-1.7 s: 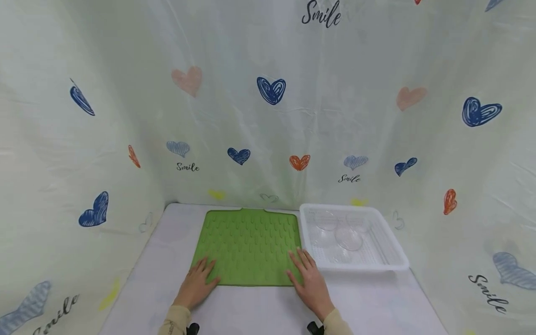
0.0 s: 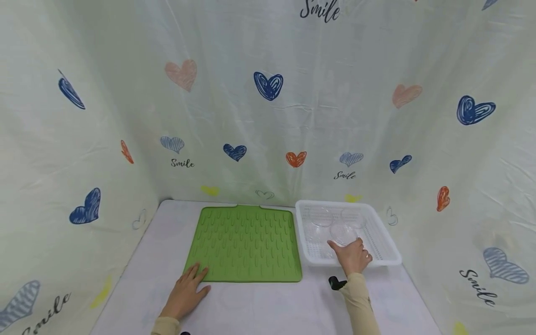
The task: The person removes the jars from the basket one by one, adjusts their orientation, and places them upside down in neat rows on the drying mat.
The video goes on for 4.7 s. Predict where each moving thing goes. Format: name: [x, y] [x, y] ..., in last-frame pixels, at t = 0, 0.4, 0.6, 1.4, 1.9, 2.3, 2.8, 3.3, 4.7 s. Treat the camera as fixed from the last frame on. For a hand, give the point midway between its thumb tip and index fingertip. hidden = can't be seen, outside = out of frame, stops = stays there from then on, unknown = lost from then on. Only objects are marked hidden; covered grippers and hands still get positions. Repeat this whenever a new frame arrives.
clear plastic jar: [343, 238] [342, 238] [342, 237] [343, 232] [343, 229] [341, 227] [328, 225] [312, 224] [277, 239]
right hand: [343, 245] [342, 242] [342, 242] [344, 237] [345, 232] [343, 229] [330, 227] [313, 226] [273, 241]

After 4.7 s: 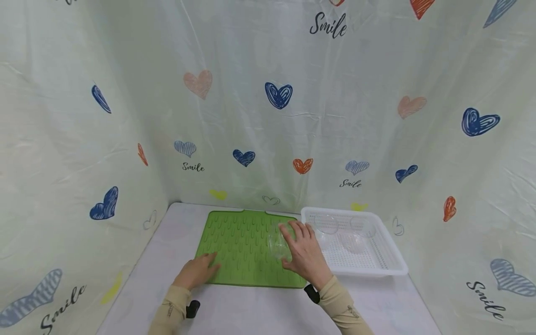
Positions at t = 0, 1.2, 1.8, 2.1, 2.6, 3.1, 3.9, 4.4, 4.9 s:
clear plastic jar: [283, 241] [276, 241] [277, 242] [277, 241] [276, 239] [275, 238] [275, 240] [270, 241] [266, 241]
left hand: [214, 262] [269, 243] [269, 244] [268, 245] [261, 242] [258, 241] [259, 244] [252, 243] [222, 270]
right hand: [279, 244] [271, 250] [270, 251] [268, 252] [285, 228] [302, 232] [289, 240] [286, 235] [282, 237]

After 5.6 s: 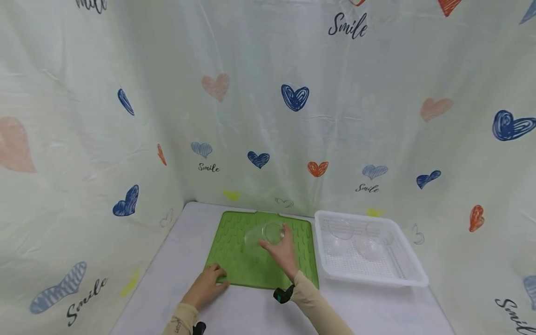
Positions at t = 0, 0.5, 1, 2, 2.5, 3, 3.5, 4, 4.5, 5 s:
clear plastic jar: [264, 238] [247, 228] [240, 222] [234, 219] stops
right hand: [269, 233] [248, 221] [240, 216] [233, 220] [237, 224] [244, 236] [267, 248] [302, 250] [333, 248] [351, 239]

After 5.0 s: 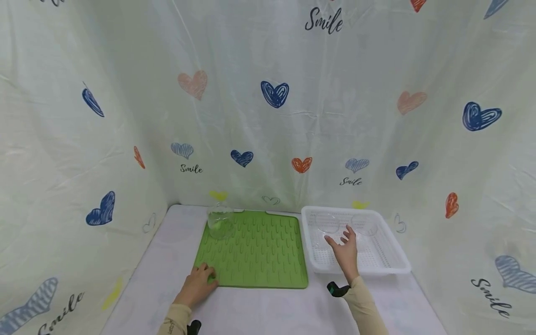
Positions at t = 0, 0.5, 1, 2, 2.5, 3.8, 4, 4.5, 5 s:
clear plastic jar: [327, 230] [327, 230] [328, 229] [328, 227] [329, 227] [317, 228] [310, 232] [296, 239] [291, 243]
right hand: [337, 233] [331, 231] [329, 230] [328, 230] [331, 231] [317, 230] [309, 232] [292, 240] [286, 247]

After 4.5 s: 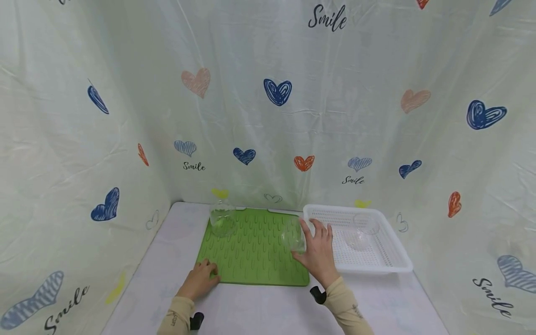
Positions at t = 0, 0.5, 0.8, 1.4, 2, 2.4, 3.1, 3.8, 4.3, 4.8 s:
clear plastic jar: [297, 236] [293, 241] [290, 241] [285, 245] [284, 246] [283, 245] [279, 243] stops
left hand: [214, 280] [217, 274] [234, 258] [265, 245] [278, 247] [278, 246] [267, 242] [265, 241] stops
right hand: [294, 238] [288, 244] [286, 245] [282, 248] [278, 252] [277, 252] [288, 236] [305, 235] [295, 242] [293, 239]

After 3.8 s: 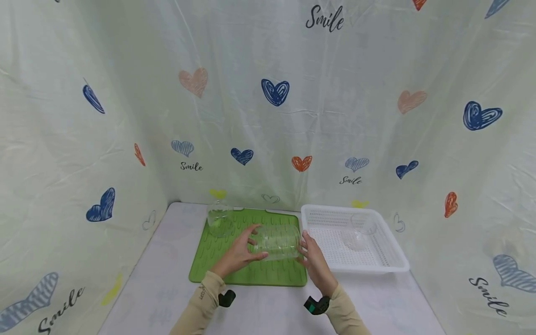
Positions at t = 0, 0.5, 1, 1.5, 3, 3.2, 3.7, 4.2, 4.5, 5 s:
clear plastic jar: [276, 242] [274, 243] [273, 244] [273, 244] [267, 228] [262, 228] [256, 225] [252, 224] stops
left hand: [262, 241] [261, 242] [260, 243] [255, 246] [209, 276] stops
right hand: [302, 235] [292, 242] [290, 239] [288, 241] [269, 225] [264, 226] [256, 224] [254, 228] [253, 231] [253, 232]

